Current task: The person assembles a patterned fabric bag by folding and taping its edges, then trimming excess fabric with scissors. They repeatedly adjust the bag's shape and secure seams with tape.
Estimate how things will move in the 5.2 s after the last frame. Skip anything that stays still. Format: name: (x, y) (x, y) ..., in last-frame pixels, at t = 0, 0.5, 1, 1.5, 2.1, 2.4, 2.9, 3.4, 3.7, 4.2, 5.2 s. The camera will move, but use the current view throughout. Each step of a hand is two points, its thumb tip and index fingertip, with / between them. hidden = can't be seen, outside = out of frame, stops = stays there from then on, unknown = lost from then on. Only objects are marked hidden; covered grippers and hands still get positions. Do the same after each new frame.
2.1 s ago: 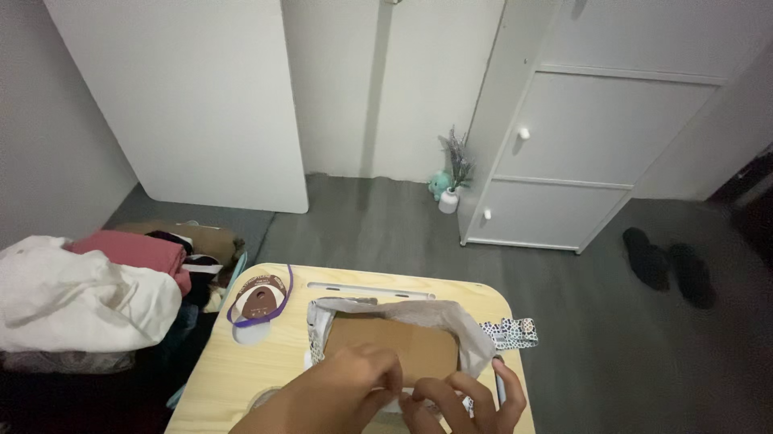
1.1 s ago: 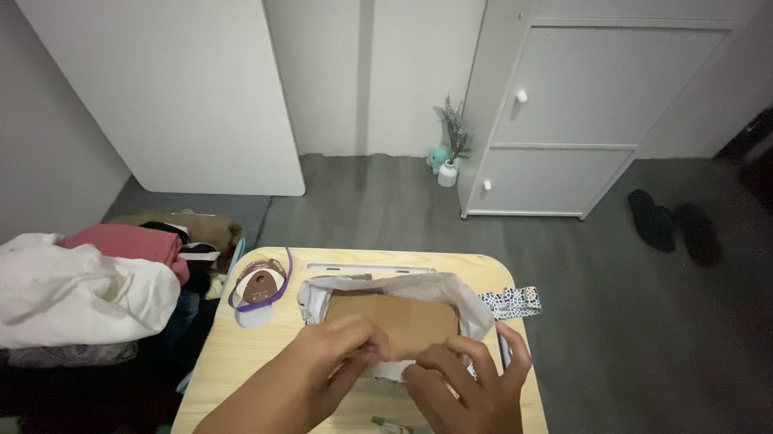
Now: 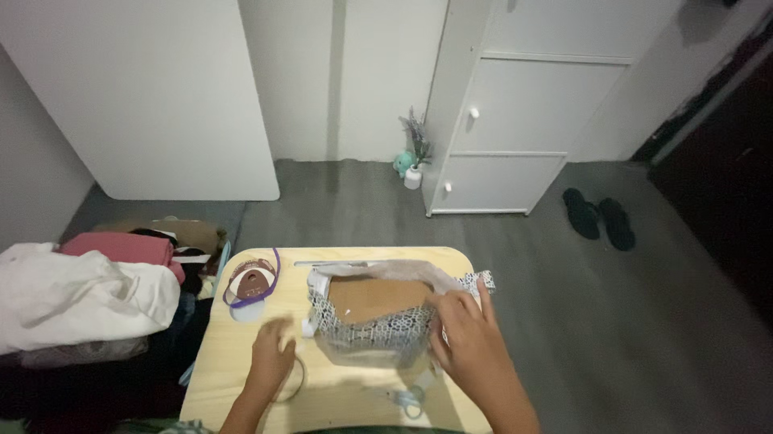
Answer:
left hand: (295, 337)/(290, 315) (352, 352)/(359, 308) (343, 308)/(343, 294) (355, 348)/(355, 311) (368, 340)/(362, 303) (380, 316)/(375, 285) (378, 294)/(383, 279) (379, 295)/(384, 284) (378, 295)/(384, 281) (377, 301)/(394, 272) (374, 327)/(361, 287)
right hand: (434, 330)/(430, 302) (433, 319)/(434, 307) (438, 318)/(438, 296) (388, 355)/(382, 315) (383, 350)/(384, 312) (386, 352)/(387, 313) (402, 355)/(385, 314) (383, 345)/(386, 311) (369, 348)/(385, 305) (373, 347)/(385, 305) (379, 352)/(398, 291)

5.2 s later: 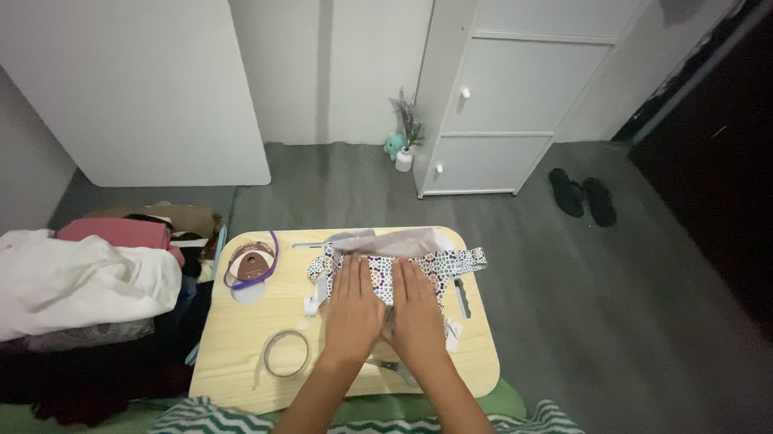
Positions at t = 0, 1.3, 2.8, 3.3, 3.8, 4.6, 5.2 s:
roll of white double-sided tape: (286, 353) (286, 353) (307, 367) (359, 369) (378, 386) (358, 364) (356, 405)
left hand: (376, 297)/(362, 260) (383, 297)/(374, 265) (319, 384)/(322, 377) (346, 381)/(337, 366) (362, 348)/(368, 341) (369, 344)/(360, 337) (370, 344)/(365, 338)
right hand: (380, 319)/(398, 262) (392, 322)/(406, 264) (318, 362)/(318, 333) (363, 374)/(366, 349) (365, 395)/(373, 353) (384, 364)/(388, 349) (398, 390)/(387, 363)

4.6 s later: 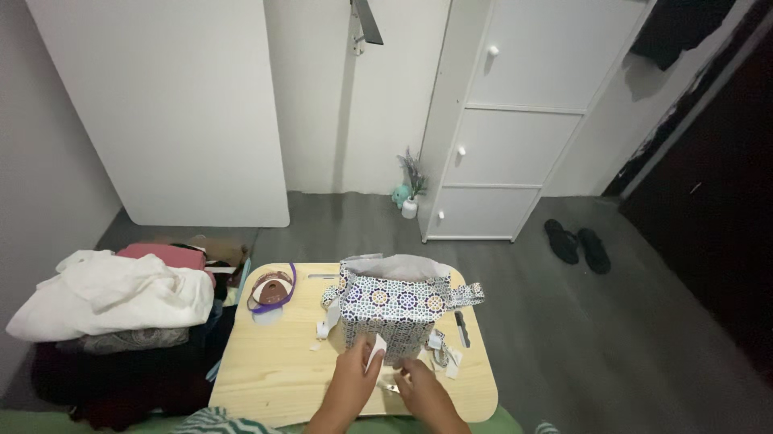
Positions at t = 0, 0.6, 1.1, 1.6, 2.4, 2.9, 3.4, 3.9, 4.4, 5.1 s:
roll of white double-sided tape: (373, 365) (371, 399) (369, 384) (374, 355) (345, 361) (354, 364) (355, 367) (362, 379) (355, 367) (348, 381)
light blue scissors: (396, 388) (398, 390) (404, 384) (396, 386) (419, 341) (415, 342) (411, 334) (410, 337) (401, 344) (396, 365)
left hand: (383, 350)/(375, 346) (384, 349)/(379, 346) (399, 333)/(395, 328) (396, 300)/(394, 289) (370, 303)/(367, 286) (378, 315)/(374, 293) (382, 320)/(377, 296) (381, 330)/(375, 295) (363, 307)/(364, 307) (360, 330)/(351, 312)
right hand: (395, 377)/(398, 365) (406, 409)/(396, 383) (414, 399)/(410, 384) (412, 407)/(402, 386) (411, 358)/(410, 333) (410, 367)/(414, 354) (411, 354)/(399, 340) (417, 352)/(399, 342) (402, 362)/(395, 359) (393, 390)/(395, 357)

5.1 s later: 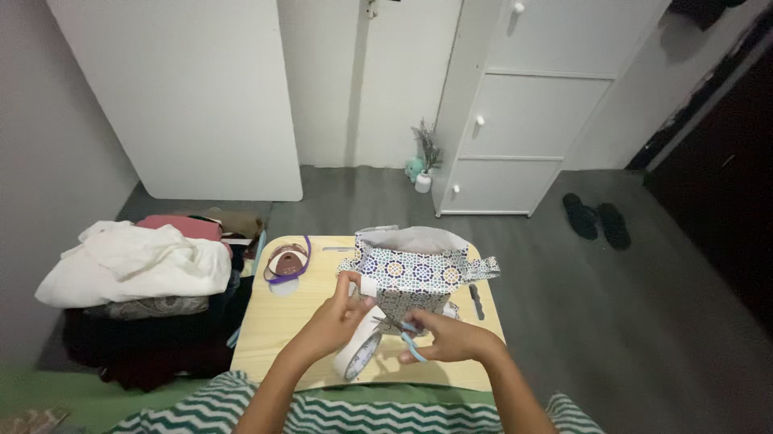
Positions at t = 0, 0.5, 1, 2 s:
roll of white double-sided tape: (358, 352) (322, 328) (301, 348) (292, 348)
light blue scissors: (406, 338) (435, 348) (426, 351) (435, 363)
small piece of white tape: (368, 286) (336, 292) (336, 297) (328, 284)
left hand: (370, 302)/(360, 285) (331, 334)/(328, 283) (333, 338)/(332, 298) (327, 347)/(320, 287)
right hand: (402, 361)/(405, 329) (447, 366)/(447, 346) (439, 353)/(438, 346) (403, 375)/(398, 360)

